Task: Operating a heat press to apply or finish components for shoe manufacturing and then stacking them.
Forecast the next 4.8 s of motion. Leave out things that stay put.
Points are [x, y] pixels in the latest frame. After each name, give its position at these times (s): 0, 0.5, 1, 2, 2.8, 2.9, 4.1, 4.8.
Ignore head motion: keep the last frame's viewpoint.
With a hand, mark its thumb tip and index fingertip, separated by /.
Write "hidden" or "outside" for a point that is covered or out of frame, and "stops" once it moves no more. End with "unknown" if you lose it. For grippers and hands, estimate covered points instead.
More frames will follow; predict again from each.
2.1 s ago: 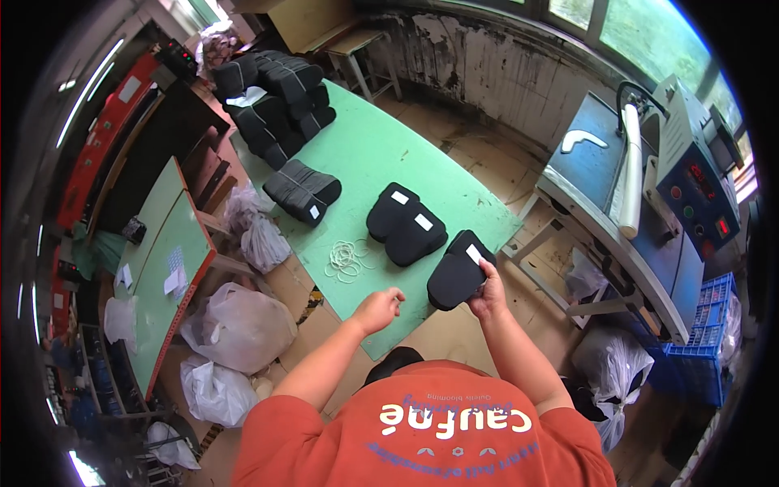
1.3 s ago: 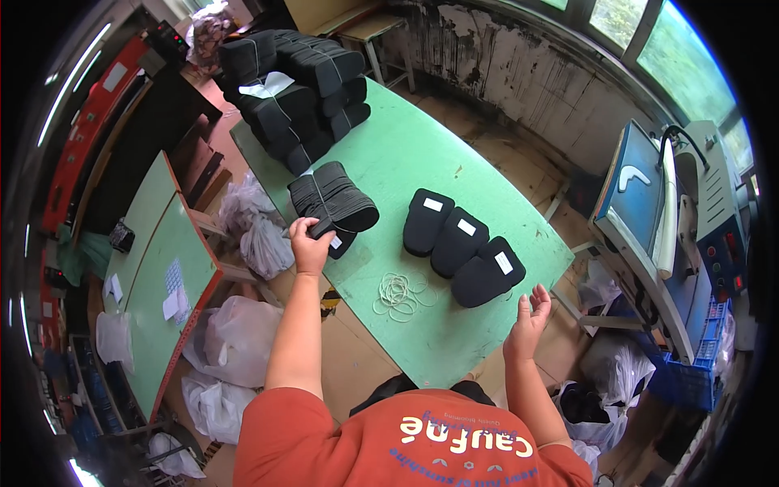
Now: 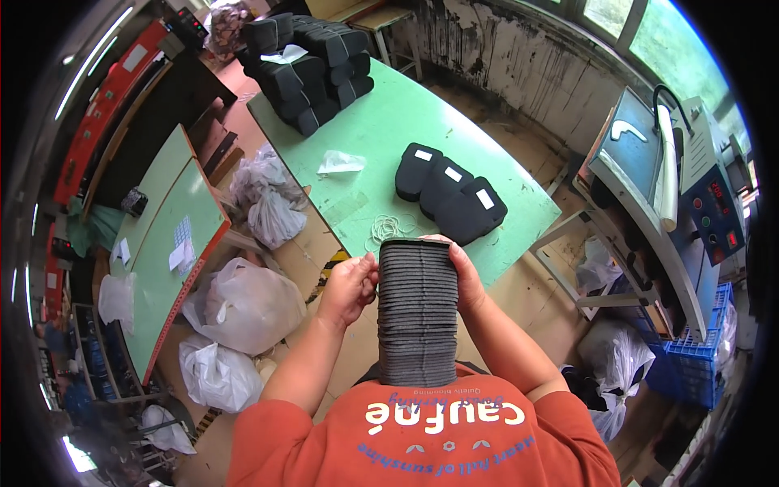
tall stack of black labeled fabric pieces: [417, 310] [462, 352] [452, 356] [461, 307] [447, 273] [447, 271] [429, 259] [429, 259]
white paper scrap: [341, 163] [341, 163] [341, 163] [341, 163] [341, 163] [341, 163] [283, 186] [468, 359]
left hand: [372, 258]/[379, 268] [415, 314]/[417, 310] [452, 298]/[456, 304] [446, 327]/[441, 304] [366, 212]/[367, 210] [371, 219]/[375, 218] [285, 179]/[286, 180] [593, 342]/[607, 306]
right hand: [451, 243]/[420, 242] [490, 280]/[460, 276] [476, 295]/[451, 295] [508, 281]/[475, 272] [477, 276]/[464, 277] [482, 277]/[468, 279] [497, 288]/[481, 288] [597, 339]/[592, 336]

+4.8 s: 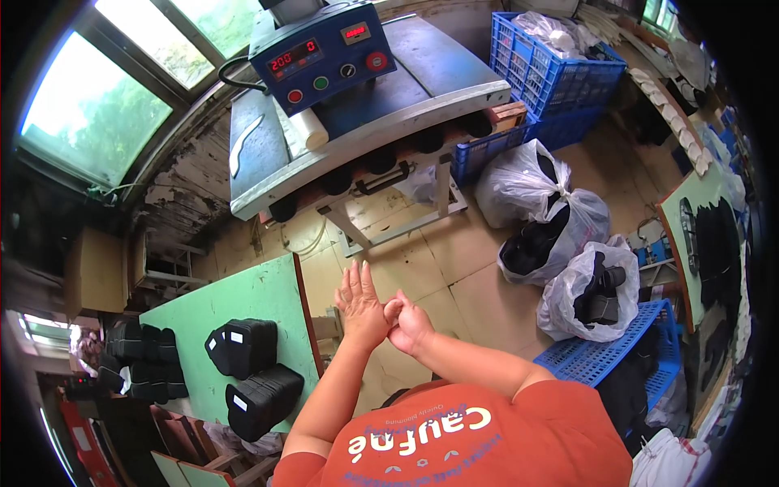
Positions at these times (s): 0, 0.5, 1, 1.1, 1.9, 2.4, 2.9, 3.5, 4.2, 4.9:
white paper scrap: [348, 420] [534, 337] outside outside outside hidden hidden hidden hidden hidden
red heat press sliding tray: [377, 164] [376, 165] [409, 186] [410, 190] hidden hidden hidden hidden [397, 248] [397, 248]
left hand: [396, 297]/[365, 266] [377, 204]/[367, 183] [403, 258]/[393, 241] [406, 265]/[399, 247] [566, 433]/[567, 427] [566, 467]/[564, 463] outside outside outside outside
right hand: [402, 284]/[386, 298] [513, 333]/[514, 330] [528, 444]/[511, 450] [523, 456]/[508, 461] outside outside unknown

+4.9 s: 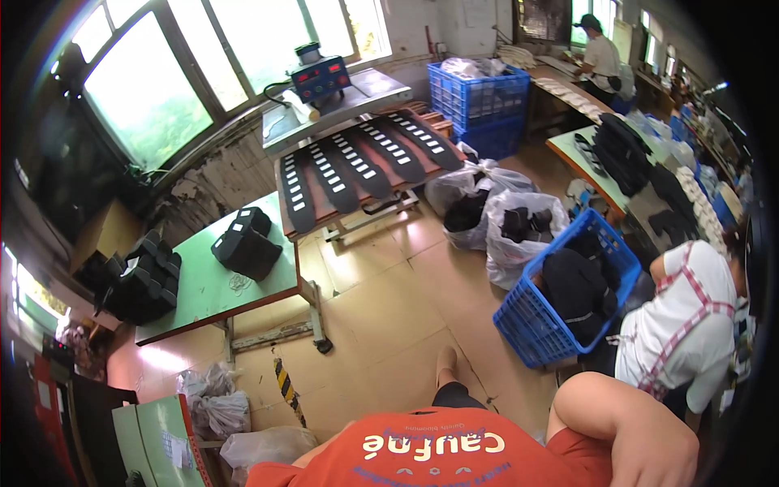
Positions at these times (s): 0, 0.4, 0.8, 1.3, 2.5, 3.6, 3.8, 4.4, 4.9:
bundle of black labeled fabric pieces: hidden hidden [364, 179] [364, 164] [341, 173] [324, 171] [328, 170] [330, 175] [335, 172]
left hand: [352, 432]/[351, 437] [357, 316]/[356, 325] [347, 159]/[346, 161] [350, 149]/[350, 152] [292, 191]/[295, 195] [301, 164]/[314, 168] [310, 163]/[324, 171] [323, 170]/[321, 170] [251, 299]/[252, 302]

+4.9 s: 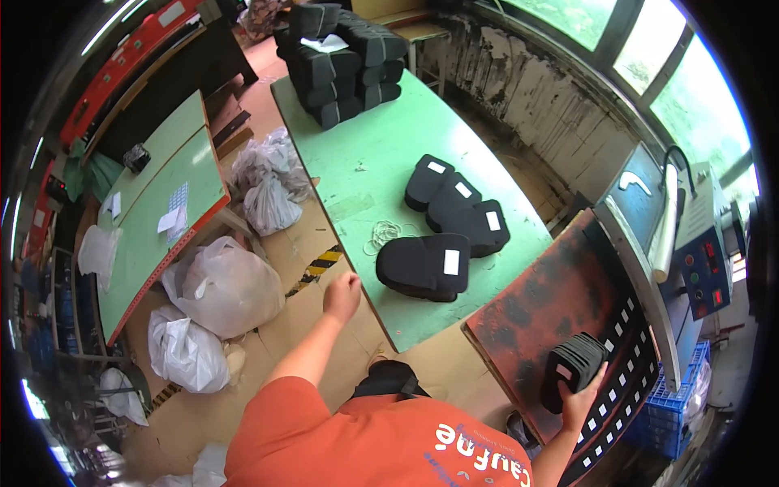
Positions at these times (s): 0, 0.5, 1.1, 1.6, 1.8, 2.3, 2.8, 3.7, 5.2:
bundle of black labeled fabric pieces: [572, 369] [560, 333] [504, 359] outside outside hidden hidden hidden hidden
bundle of black labeled fabric pieces: [605, 349] [605, 349] [605, 349] [605, 349] [605, 349] [605, 349] [600, 350] [585, 453] [603, 415]
left hand: [366, 282]/[364, 283] [385, 225]/[382, 224] [523, 311]/[532, 309] outside outside [580, 408]/[585, 408] [608, 327]/[607, 330] [639, 372]/[636, 361] [614, 419]/[619, 391]
right hand: [563, 384]/[604, 358] [561, 363]/[576, 335] [508, 413]/[508, 355] outside/[568, 484] outside outside [579, 372]/[612, 377] [572, 470]/[589, 467] [585, 430]/[624, 409]

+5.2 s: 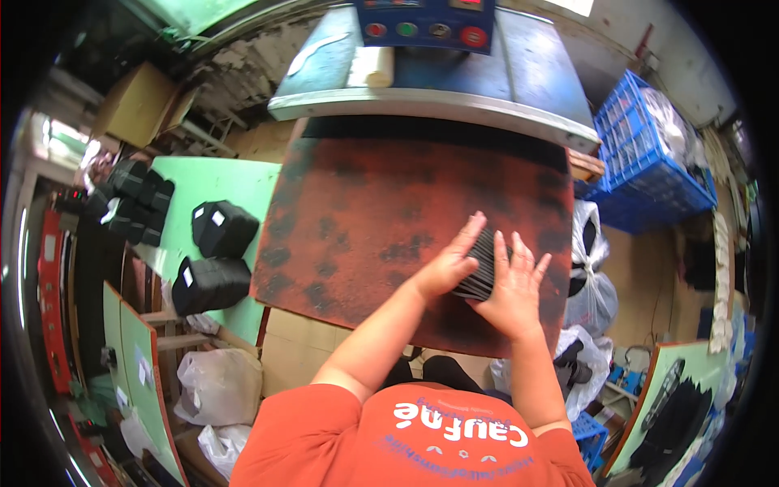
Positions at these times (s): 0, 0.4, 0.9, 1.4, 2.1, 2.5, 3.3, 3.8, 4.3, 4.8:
bundle of black labeled fabric pieces: [480, 265] [457, 273] [310, 251] [228, 280] [309, 369] [538, 478] [551, 427] [545, 409] hidden hidden
white rubber band: hidden [178, 254] [178, 254] [162, 251] [287, 339] [506, 421] hidden hidden hidden hidden
left hand: [473, 266]/[479, 221] [356, 338]/[364, 321] [189, 272]/[190, 272] [161, 255]/[161, 254] [294, 327]/[293, 318] [475, 386]/[460, 388] [468, 409]/[480, 407] [404, 392]/[408, 387] [319, 360]/[323, 354] [206, 285]/[211, 283]
right hand: [477, 298]/[503, 236] [464, 298]/[485, 234] [305, 271]/[315, 239] [212, 300]/[223, 256] [315, 432]/[309, 355] outside/[542, 463] [554, 435]/[558, 428] [512, 410]/[517, 409] [340, 374]/[338, 360] [199, 301]/[227, 261]

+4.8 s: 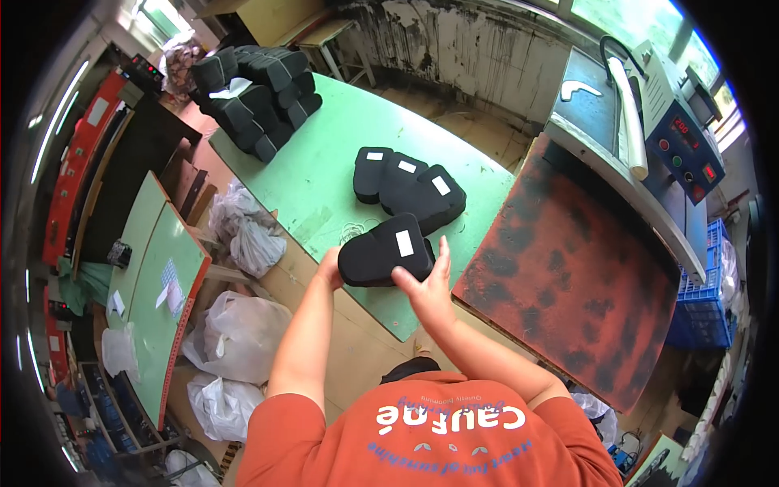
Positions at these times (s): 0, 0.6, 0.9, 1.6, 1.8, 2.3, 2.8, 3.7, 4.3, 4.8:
tall stack of black labeled fabric pieces: [385, 252] [444, 279] [539, 262] [522, 267] stops
small stack of black labeled fabric pieces: hidden hidden hidden [609, 305] [633, 337] [651, 358] [653, 349] [657, 368] [651, 365] [645, 377]
black fabric piece with white label: hidden hidden hidden hidden hidden [659, 318] [668, 282] stops
left hand: [352, 247]/[359, 246] [405, 259]/[406, 265] [495, 248]/[504, 243] [599, 315]/[607, 264] [625, 331]/[637, 296] [654, 315]/[651, 313] [662, 285]/[658, 276] [658, 290]/[657, 282] [655, 335]/[654, 334] [652, 308]/[651, 303]
right hand: [393, 278]/[444, 245] [482, 261]/[464, 254] [570, 246]/[553, 236] [624, 329]/[627, 294] [648, 358]/[641, 318] [661, 365]/[656, 345] [662, 355]/[657, 342] [666, 375]/[661, 358] [661, 368]/[657, 355] [657, 379]/[653, 368]

